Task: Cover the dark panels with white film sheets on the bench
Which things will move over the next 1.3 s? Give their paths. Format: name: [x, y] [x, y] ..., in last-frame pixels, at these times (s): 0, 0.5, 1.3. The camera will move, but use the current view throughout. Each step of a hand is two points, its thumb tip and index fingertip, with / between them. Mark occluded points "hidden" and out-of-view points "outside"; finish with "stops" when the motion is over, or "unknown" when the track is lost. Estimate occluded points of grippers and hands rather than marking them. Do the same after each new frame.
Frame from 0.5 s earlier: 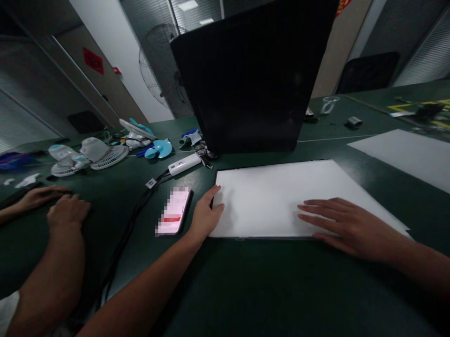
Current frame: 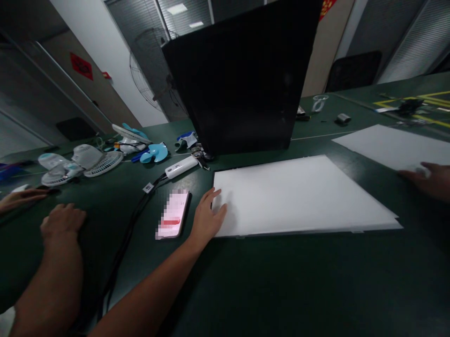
translucent white film sheet: [389, 134] [387, 124] [290, 196]

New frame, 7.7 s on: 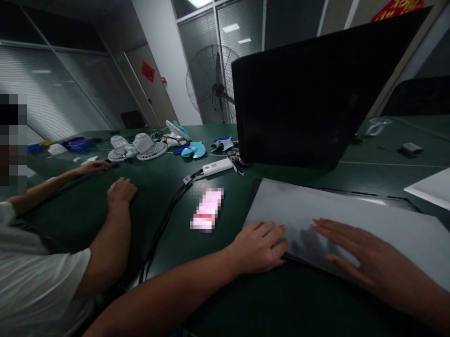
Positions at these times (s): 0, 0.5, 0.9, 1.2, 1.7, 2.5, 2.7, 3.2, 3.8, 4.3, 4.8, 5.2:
dark flat panel: [345, 229] [337, 222] stops
translucent white film sheet: [345, 234] [334, 224] [327, 218] [327, 218] [327, 218] hidden hidden hidden hidden hidden hidden hidden
translucent white film sheet: [435, 188] [435, 188] [435, 188] outside outside [358, 231] [346, 226] [335, 220] [325, 219] [325, 219] hidden hidden
translucent white film sheet: hidden hidden hidden hidden hidden outside outside outside outside outside [355, 228] [333, 221]
left hand: [287, 261]/[285, 241] [285, 259]/[279, 240] [287, 256]/[278, 240] [286, 258]/[277, 242] [284, 262]/[288, 239] [269, 227]/[259, 206] [272, 230]/[259, 206] [266, 227]/[258, 205] [265, 226]/[260, 208] [265, 220]/[257, 205] [272, 227]/[257, 204] [274, 231]/[256, 204]

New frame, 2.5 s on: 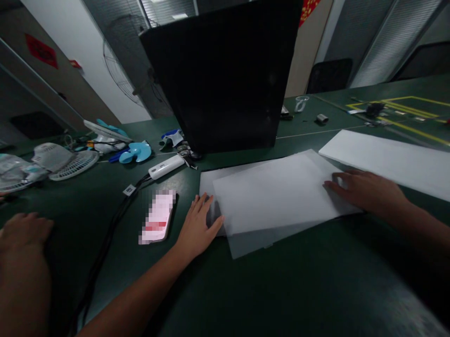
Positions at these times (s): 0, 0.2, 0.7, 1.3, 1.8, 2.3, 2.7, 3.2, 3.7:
translucent white film sheet: [281, 198] [275, 197] [270, 193] [267, 193] [267, 193] hidden hidden hidden hidden
translucent white film sheet: [390, 161] [390, 161] [390, 161] [396, 163] [341, 184] [288, 193] [274, 192] [271, 193] [269, 193]
right hand: [328, 181]/[335, 175] [320, 186]/[333, 183] [313, 188]/[327, 182] [365, 166]/[375, 160] [315, 195]/[311, 182] [326, 179]/[332, 168] [322, 185]/[338, 180] unknown

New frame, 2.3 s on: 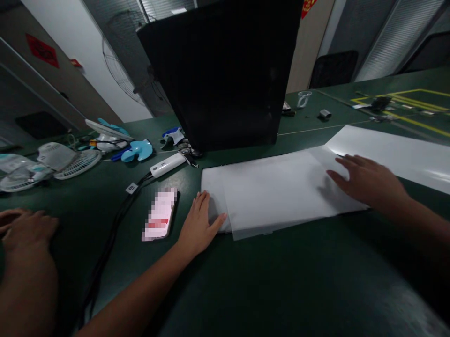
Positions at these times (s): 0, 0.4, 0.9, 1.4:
translucent white film sheet: [288, 191] [274, 190] [272, 190] [269, 191]
right hand: [327, 176]/[333, 165] [323, 182]/[340, 177] unknown

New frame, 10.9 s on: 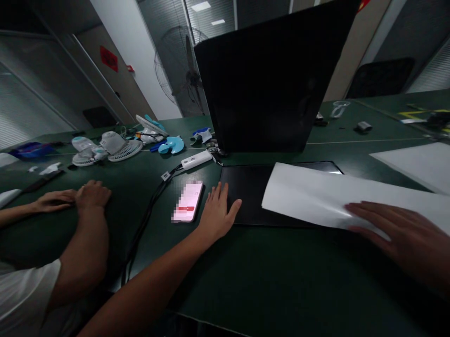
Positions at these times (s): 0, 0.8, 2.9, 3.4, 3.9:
translucent white film sheet: [418, 167] [418, 167] hidden hidden [317, 196]
glossy white film sheet: [352, 201] [329, 208] [296, 194] [296, 194] hidden
right hand: [354, 235]/[341, 210] [304, 249]/[284, 219] unknown

